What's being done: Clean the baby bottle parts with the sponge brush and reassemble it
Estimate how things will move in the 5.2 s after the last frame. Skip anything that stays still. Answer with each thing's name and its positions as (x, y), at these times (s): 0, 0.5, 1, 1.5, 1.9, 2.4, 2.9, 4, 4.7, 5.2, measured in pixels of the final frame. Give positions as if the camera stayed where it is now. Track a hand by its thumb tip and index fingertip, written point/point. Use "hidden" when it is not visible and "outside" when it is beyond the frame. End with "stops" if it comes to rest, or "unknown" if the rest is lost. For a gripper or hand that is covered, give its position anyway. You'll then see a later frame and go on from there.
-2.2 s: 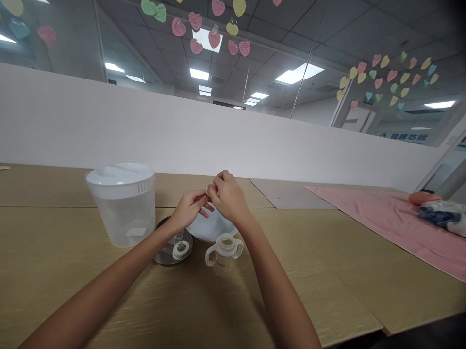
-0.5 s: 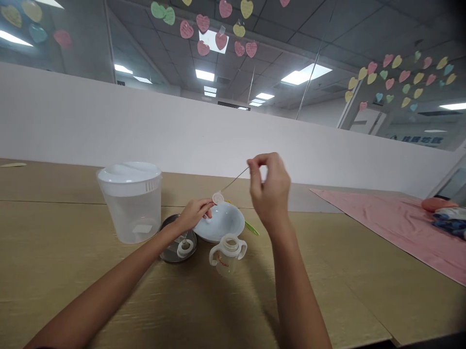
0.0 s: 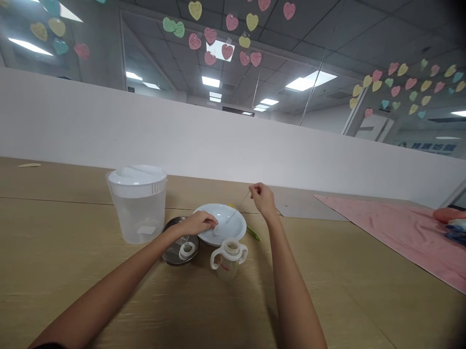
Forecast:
thin wire straw brush: (239, 207) (232, 211) (226, 217) (219, 222) stops
clear silicone bottle nipple: (216, 227) (233, 206) (236, 215) (231, 242) (232, 245) (232, 245) (232, 245) (232, 223) (232, 216) (226, 213)
white bottle collar ring: (187, 251) (187, 251) (187, 251) (187, 251) (186, 251) (204, 207) (220, 199) (248, 227) (246, 214) (233, 197)
left hand: (214, 224)/(218, 228) (233, 214)/(235, 221) (235, 222)/(235, 232) (224, 236)/(227, 241) (184, 246)/(185, 245) (198, 209)/(198, 210) (213, 204)/(213, 202) (231, 219)/(224, 224) (231, 227)/(237, 212) (221, 211)/(222, 210)
right hand: (252, 187)/(251, 191) (242, 208)/(242, 211) (256, 215)/(253, 220) (263, 217)/(260, 221) (262, 217)/(260, 221) (262, 217)/(259, 221) (253, 189)/(248, 193) (237, 232)/(222, 215) (233, 231)/(221, 206) (217, 204)/(208, 194)

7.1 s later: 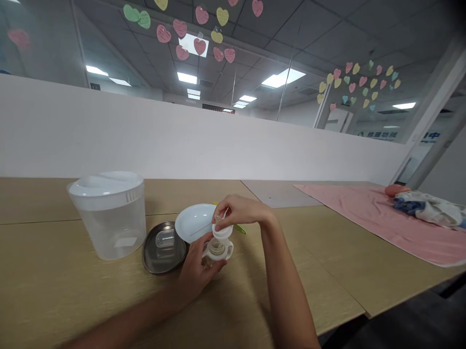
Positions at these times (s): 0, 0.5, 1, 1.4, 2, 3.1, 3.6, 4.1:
clear silicone bottle nipple: (221, 221) (225, 228) (217, 236) (218, 238) (219, 241) hidden hidden (216, 234)
white bottle collar ring: (222, 230) (225, 238) (217, 245) (219, 245) (219, 249) (214, 250) stops
left hand: (222, 259)/(214, 235) (222, 258)/(211, 233) (223, 257)/(211, 232) (223, 259)/(214, 239) (223, 260)/(216, 238) (220, 255)/(212, 233) (182, 214)/(186, 216) unknown
right hand: (218, 230)/(217, 227) (224, 237)/(222, 227) (217, 243)/(218, 231) (216, 239)/(210, 223) (215, 232)/(209, 220) (208, 238)/(209, 236) (203, 233)/(213, 233) (206, 224)/(211, 223)

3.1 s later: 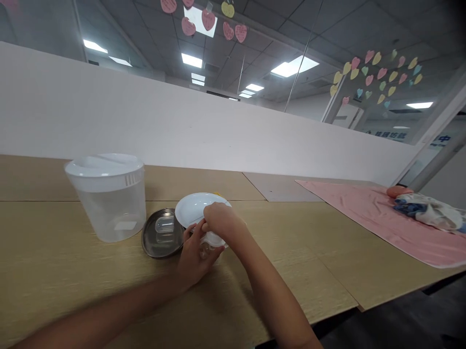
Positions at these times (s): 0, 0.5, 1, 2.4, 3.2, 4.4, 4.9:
clear plastic bottle cap: (165, 225) hidden hidden (220, 212) (214, 225) (215, 222) (220, 219)
left hand: (219, 244)/(212, 222) (183, 201)/(186, 204) unknown
right hand: (208, 227)/(209, 224) (203, 221)/(213, 222) (207, 213)/(212, 212) (220, 228)/(212, 209) (214, 240)/(210, 220) (211, 236)/(213, 217) (217, 232)/(210, 211)

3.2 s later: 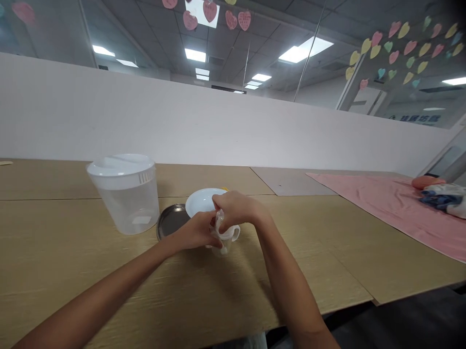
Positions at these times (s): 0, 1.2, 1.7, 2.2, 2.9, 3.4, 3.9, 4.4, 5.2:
white bottle collar ring: (226, 232) (224, 229) (229, 227) (229, 227) hidden hidden (227, 231) (225, 230) (225, 221)
clear plastic bottle cap: (221, 219) (222, 216) (227, 213) (229, 174) (231, 212) (227, 219) hidden hidden hidden
right hand: (221, 233)/(217, 214) (219, 230)/(220, 211) (225, 226)/(218, 206) (231, 178)/(230, 169) (218, 203)/(230, 210) (227, 222)/(228, 218) (215, 231)/(222, 215) (223, 236)/(211, 217) (235, 208)/(218, 210)

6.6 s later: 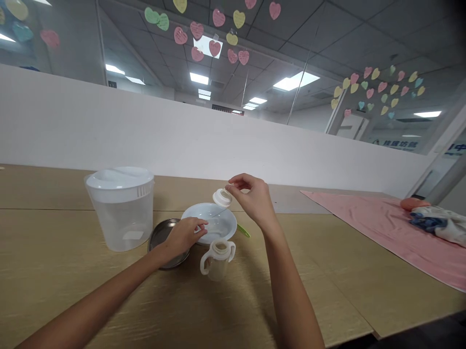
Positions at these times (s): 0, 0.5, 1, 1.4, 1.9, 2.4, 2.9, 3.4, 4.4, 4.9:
clear silicone bottle nipple: (226, 192) (207, 202) (207, 198) (207, 199) (206, 198) (211, 201) (213, 200) (217, 193) (218, 231) (218, 231)
white bottle collar ring: (222, 199) (204, 210) (202, 204) (203, 206) (202, 207) (204, 211) (206, 212) (202, 213) (205, 232) (205, 232)
left hand: (207, 228)/(208, 223) (215, 213)/(215, 197) (210, 211)/(206, 190) (208, 214)/(206, 189) (207, 214)/(206, 189) (210, 218)/(209, 192) (212, 221)/(212, 193) (209, 217)/(207, 204) (131, 157)/(134, 154) unknown
right hand: (229, 187)/(229, 185) (206, 197)/(207, 195) (202, 191)/(200, 205) (204, 190)/(207, 207) (203, 190)/(204, 206) (208, 192)/(209, 208) (210, 194)/(212, 209) (212, 192)/(214, 204) (222, 201)/(222, 203) (263, 218)/(261, 219)

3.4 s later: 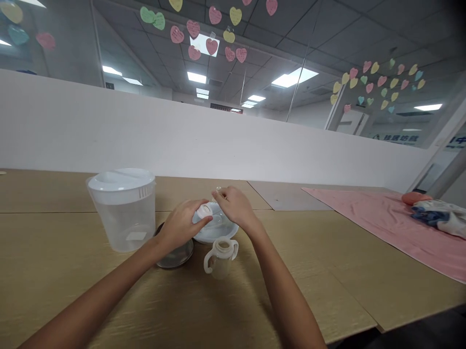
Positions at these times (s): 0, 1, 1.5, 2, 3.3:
clear plastic pitcher with white lid: (125, 210) (125, 210) hidden hidden (150, 201)
clear silicone bottle nipple: (218, 192) (221, 230) stops
white bottle collar ring: (204, 212) (208, 231) stops
left hand: (211, 216)/(209, 203) (132, 158)/(135, 155) unknown
right hand: (214, 191)/(216, 203) (224, 200)/(223, 202) (265, 216)/(263, 217) (261, 222)/(261, 223) (260, 222)/(260, 224)

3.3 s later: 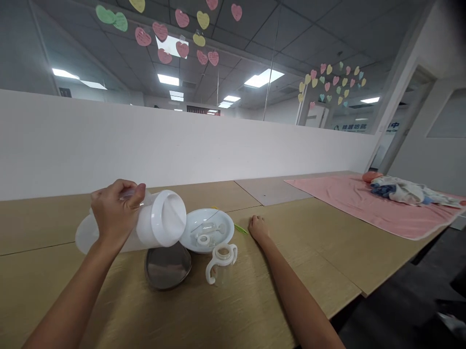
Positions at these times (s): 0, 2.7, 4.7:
clear plastic pitcher with white lid: (138, 223) (184, 241) hidden
left hand: (140, 186)/(136, 191) (174, 204)/(169, 213) unknown

